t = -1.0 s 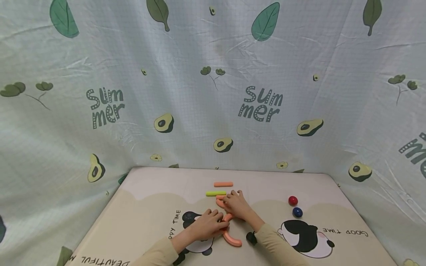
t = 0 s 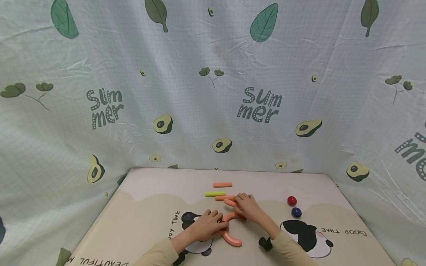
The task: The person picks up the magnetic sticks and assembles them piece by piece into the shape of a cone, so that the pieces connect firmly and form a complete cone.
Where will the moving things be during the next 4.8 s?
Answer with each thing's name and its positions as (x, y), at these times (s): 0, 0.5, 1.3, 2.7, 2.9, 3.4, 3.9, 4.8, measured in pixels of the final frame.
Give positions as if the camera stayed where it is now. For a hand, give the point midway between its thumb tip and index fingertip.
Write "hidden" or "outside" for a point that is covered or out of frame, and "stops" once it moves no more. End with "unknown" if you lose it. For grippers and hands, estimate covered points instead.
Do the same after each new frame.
curved orange magnetic stick: (232, 203) (238, 204) (247, 208) (250, 220) (250, 220) (251, 224) stops
right hand: (228, 204) (232, 203) (244, 209) (249, 224) (249, 221) (248, 216) (247, 219) (247, 221)

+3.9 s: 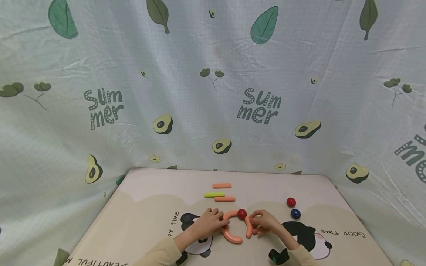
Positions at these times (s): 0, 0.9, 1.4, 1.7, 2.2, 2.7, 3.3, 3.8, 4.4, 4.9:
left hand: (224, 227) (224, 228) (225, 229) (226, 231) (229, 235) (230, 238) stops
right hand: (246, 220) (246, 222) (250, 218) (259, 211) (273, 205) (284, 200) stops

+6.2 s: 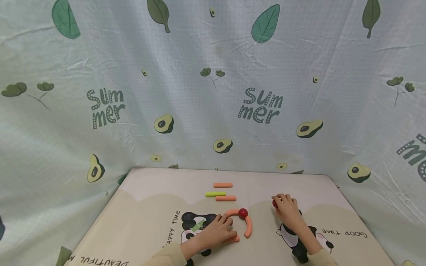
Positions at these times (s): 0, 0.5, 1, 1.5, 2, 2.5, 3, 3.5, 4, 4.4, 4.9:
curved orange magnetic stick: (250, 226) (250, 226) (246, 227) (243, 232) hidden hidden hidden (243, 231) (245, 229) stops
curved orange magnetic stick: (234, 239) (232, 238) (230, 234) (229, 233) (228, 231) (227, 231) (228, 231) hidden hidden hidden hidden
red magnetic ball: (276, 202) (266, 209) (252, 216) (244, 223) (240, 226) (236, 227) (236, 229) stops
left hand: (232, 237) (229, 236) (227, 234) stops
right hand: (272, 203) (261, 209) (247, 217) (238, 223) (235, 227) (231, 228) (232, 230) (233, 232) (235, 231) (238, 230) (240, 228)

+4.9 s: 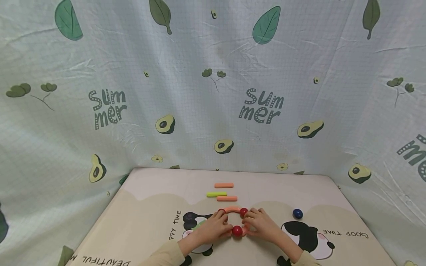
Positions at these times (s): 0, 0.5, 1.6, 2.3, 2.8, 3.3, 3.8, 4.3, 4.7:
left hand: (228, 232) (230, 231) (232, 231) (226, 225) (217, 206) (215, 198) (212, 199) (210, 197) (206, 196)
right hand: (241, 228) (241, 232) (241, 231) (242, 220) stops

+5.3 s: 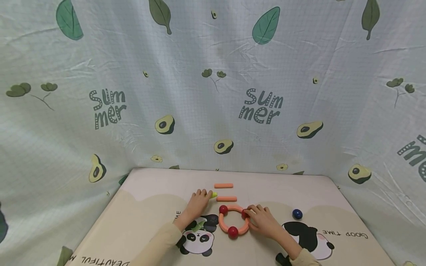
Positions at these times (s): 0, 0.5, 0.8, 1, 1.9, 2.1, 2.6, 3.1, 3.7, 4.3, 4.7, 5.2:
yellow-green straight magnetic stick: (212, 195) (216, 197) (216, 197) (218, 196) (223, 195) (224, 197) stops
left hand: (207, 197) (215, 197) (218, 196) (218, 196) (222, 193) (223, 194) (222, 195) stops
right hand: (243, 217) (243, 217) (243, 218) (244, 218) (243, 218) (243, 218) (243, 218) (242, 212) (242, 202) (236, 198) (231, 197) (230, 199)

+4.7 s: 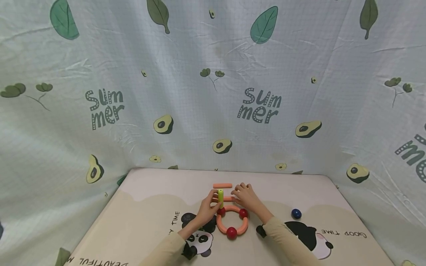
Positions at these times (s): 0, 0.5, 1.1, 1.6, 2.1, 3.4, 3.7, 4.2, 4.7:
straight orange magnetic stick: (227, 199) (227, 199) (227, 200) (226, 199) (227, 196) (238, 196) (240, 198) (242, 200) (244, 202)
right hand: (229, 197) (229, 199) (227, 199) (227, 198) (232, 194) (234, 195) (236, 196) (239, 199) (240, 201)

